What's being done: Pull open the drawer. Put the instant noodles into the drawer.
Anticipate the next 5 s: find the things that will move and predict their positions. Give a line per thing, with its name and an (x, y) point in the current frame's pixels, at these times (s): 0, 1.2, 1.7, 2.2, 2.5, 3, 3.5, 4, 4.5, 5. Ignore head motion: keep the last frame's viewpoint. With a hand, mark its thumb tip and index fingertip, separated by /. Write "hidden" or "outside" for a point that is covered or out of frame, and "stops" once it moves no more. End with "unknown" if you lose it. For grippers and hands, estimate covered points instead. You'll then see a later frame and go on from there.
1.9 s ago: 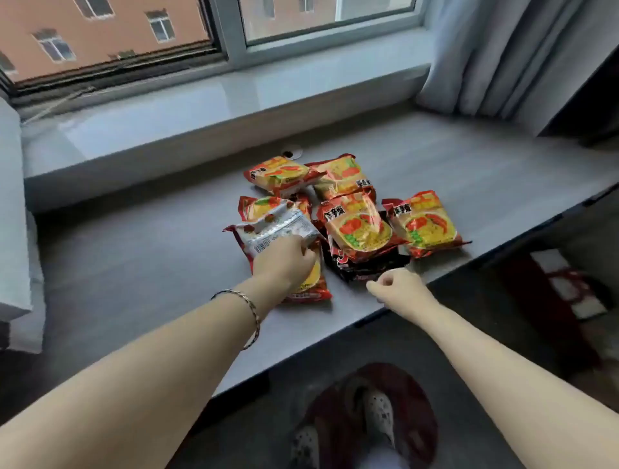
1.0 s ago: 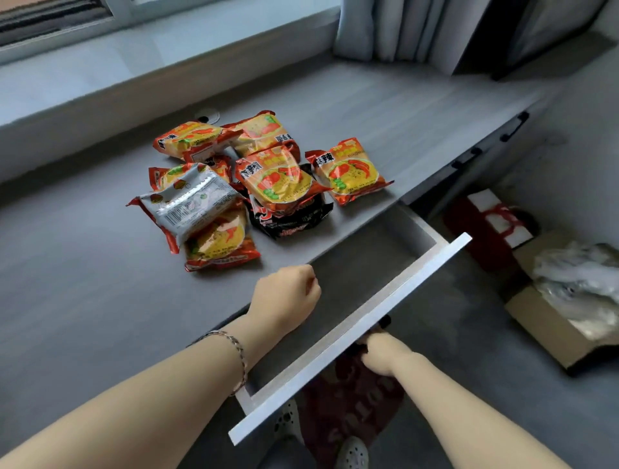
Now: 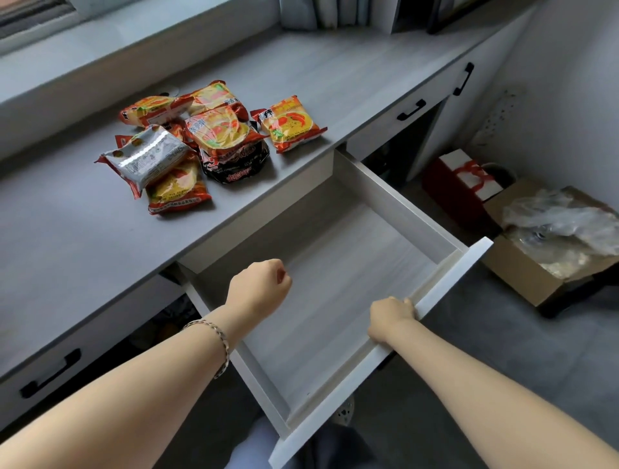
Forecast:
gray wooden drawer: (334, 290) (334, 273) stops
orange noodle packet with silver back: (145, 158) (152, 153) (165, 174) (258, 280) (258, 292) stops
orange noodle packet: (177, 185) (164, 185) (257, 222) (296, 303) (297, 310) stops
orange noodle packet: (221, 131) (221, 131) (221, 131) (221, 131) (221, 131) (218, 130) (294, 190) (315, 263) (313, 277) (313, 277)
orange noodle packet: (155, 135) (155, 135) (155, 135) (155, 135) (155, 135) (156, 145) (160, 159) (240, 177) (283, 244) (260, 237)
black noodle packet: (235, 161) (235, 161) (235, 161) (235, 161) (235, 161) (235, 161) (235, 161) (235, 161) (235, 161) (265, 165)
left hand: (281, 269)/(280, 277) (160, 169)/(135, 134) (153, 165)/(175, 162) (260, 283)/(253, 264) (265, 248)/(266, 236) (177, 159)/(168, 131) (181, 168)/(175, 130) (262, 189)/(271, 137) (292, 251)/(294, 235) (224, 132)/(231, 126)
right hand: (376, 318)/(377, 317) (157, 180)/(188, 191) (270, 229)/(273, 230) (306, 305)/(319, 303) (298, 229)/(303, 221) (198, 152)/(237, 122) (265, 206)/(307, 193) (305, 257)/(332, 262) (327, 248)/(329, 244) (266, 156)/(294, 182)

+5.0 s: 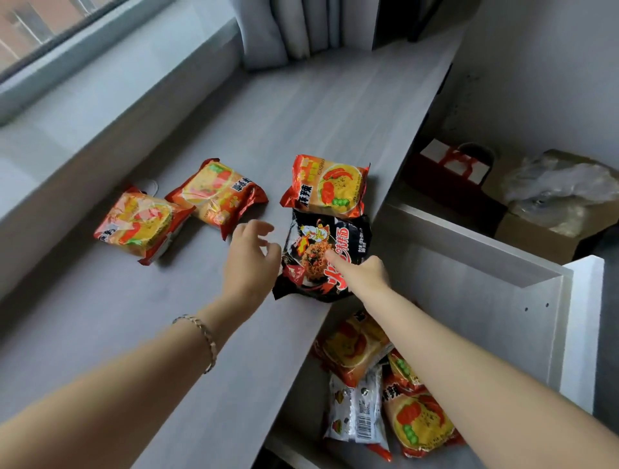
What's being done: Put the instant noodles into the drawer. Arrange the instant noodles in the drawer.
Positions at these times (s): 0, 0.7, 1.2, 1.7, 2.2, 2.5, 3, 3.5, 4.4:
black noodle packet: (322, 255) (439, 308) (441, 297) stops
orange noodle packet: (328, 187) (341, 189) (411, 311) (384, 294) stops
orange noodle packet: (141, 224) (141, 224) (141, 224) (141, 224) (141, 217) (147, 219) (348, 250) (403, 340) (433, 357)
orange noodle packet: (218, 194) (218, 194) (218, 194) (218, 194) (213, 194) (212, 202) (426, 271) (493, 344) (493, 344)
left hand: (270, 239)/(272, 225) (365, 188)/(333, 183) (408, 308)/(371, 312) (233, 225)/(219, 201) (179, 235)/(166, 205) (172, 233)/(157, 212) (351, 276)/(346, 241) (395, 400)/(400, 358) (373, 427)/(366, 356)
right hand: (329, 248)/(358, 261) (450, 310)/(452, 326) (463, 303)/(466, 292) (323, 238)/(322, 233) (220, 225)/(251, 190) (233, 223)/(233, 219) (441, 295)/(452, 297) (435, 337)/(430, 341) (452, 369)/(448, 354)

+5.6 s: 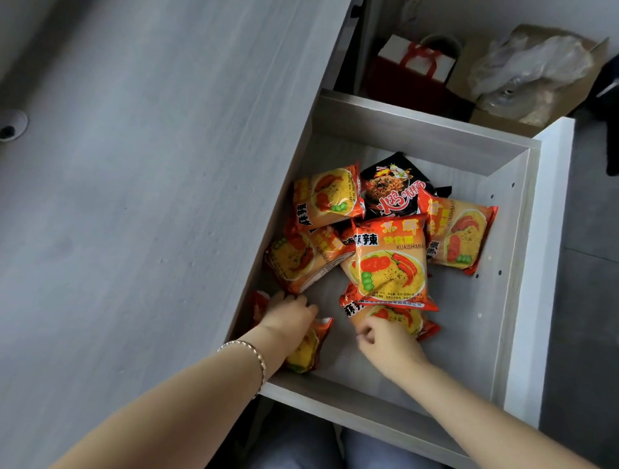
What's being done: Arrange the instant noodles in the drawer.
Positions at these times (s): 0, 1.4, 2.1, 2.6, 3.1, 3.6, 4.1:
orange noodle packet: (390, 317) (354, 350) (354, 350) (354, 350) (354, 350) (354, 350) hidden
orange noodle packet: (362, 264) (362, 264) (362, 264) (371, 266) (373, 264) (375, 332) (356, 354)
orange noodle packet: (391, 262) (391, 262) (296, 328) (276, 334) stops
left hand: (293, 325)/(310, 303) (296, 316)/(292, 309) (281, 267)/(295, 238) (333, 341)/(319, 297) (310, 332)/(304, 305) (320, 312)/(313, 287) (319, 313)/(308, 298)
right hand: (358, 334)/(355, 330) (358, 303)/(357, 287) (290, 354)/(299, 281) (369, 283)/(394, 261) (361, 295)/(390, 239) (380, 387)/(378, 309) (353, 346)/(349, 300)

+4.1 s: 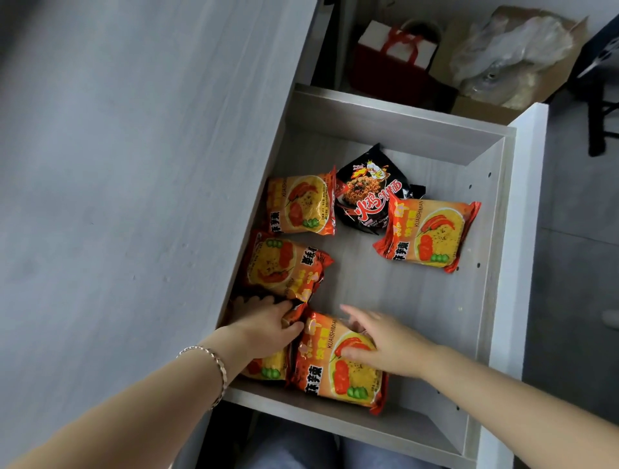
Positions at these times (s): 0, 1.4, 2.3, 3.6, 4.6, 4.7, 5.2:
orange noodle packet: (284, 268) (324, 248) (280, 279) hidden hidden hidden hidden
orange noodle packet: (301, 204) (301, 204) (301, 204) (283, 272) (279, 278) stops
orange noodle packet: (427, 232) (427, 232) (427, 232) (427, 232) (358, 286) stops
left hand: (303, 320)/(293, 303) (334, 251)/(316, 205) (272, 291)/(277, 248) (326, 258)/(309, 234) (316, 258)/(303, 246) (316, 258)/(305, 243) (316, 255)/(305, 249)
right hand: (338, 352)/(334, 304) (345, 260)/(364, 215) (297, 277)/(301, 274) (310, 282)/(311, 283) (338, 302)/(343, 247) (335, 281)/(343, 243) (367, 202)/(369, 227)

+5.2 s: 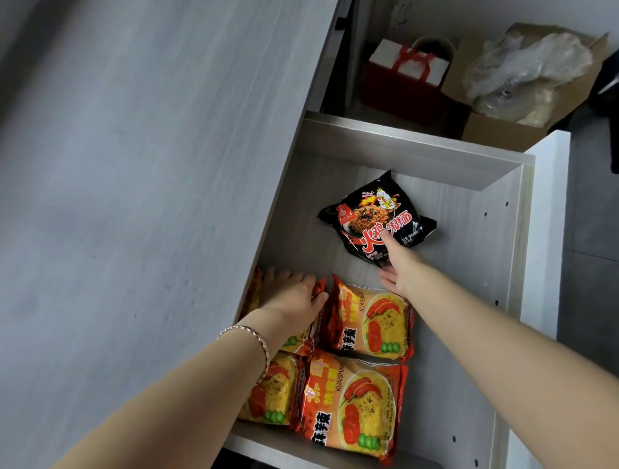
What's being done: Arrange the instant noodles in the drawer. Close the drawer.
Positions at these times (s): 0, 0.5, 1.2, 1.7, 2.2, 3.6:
gray wooden drawer: (392, 305) (392, 305) (392, 305) (392, 305) (400, 329) (267, 257)
black noodle packet: (377, 219) (319, 225) (300, 240) (301, 241) (319, 256) hidden
orange noodle packet: (287, 314) (283, 315) (282, 328) (282, 328) (282, 328) hidden
left hand: (326, 287)/(314, 278) (310, 297)/(265, 252) (323, 277)/(321, 245) (324, 283)/(315, 254) (420, 299)/(403, 297) (271, 277)/(254, 277)
right hand: (380, 231)/(381, 255) (337, 235)/(352, 234) (400, 290)/(409, 292) (386, 298)/(389, 290) (529, 299)/(551, 281) (293, 242)/(277, 227)

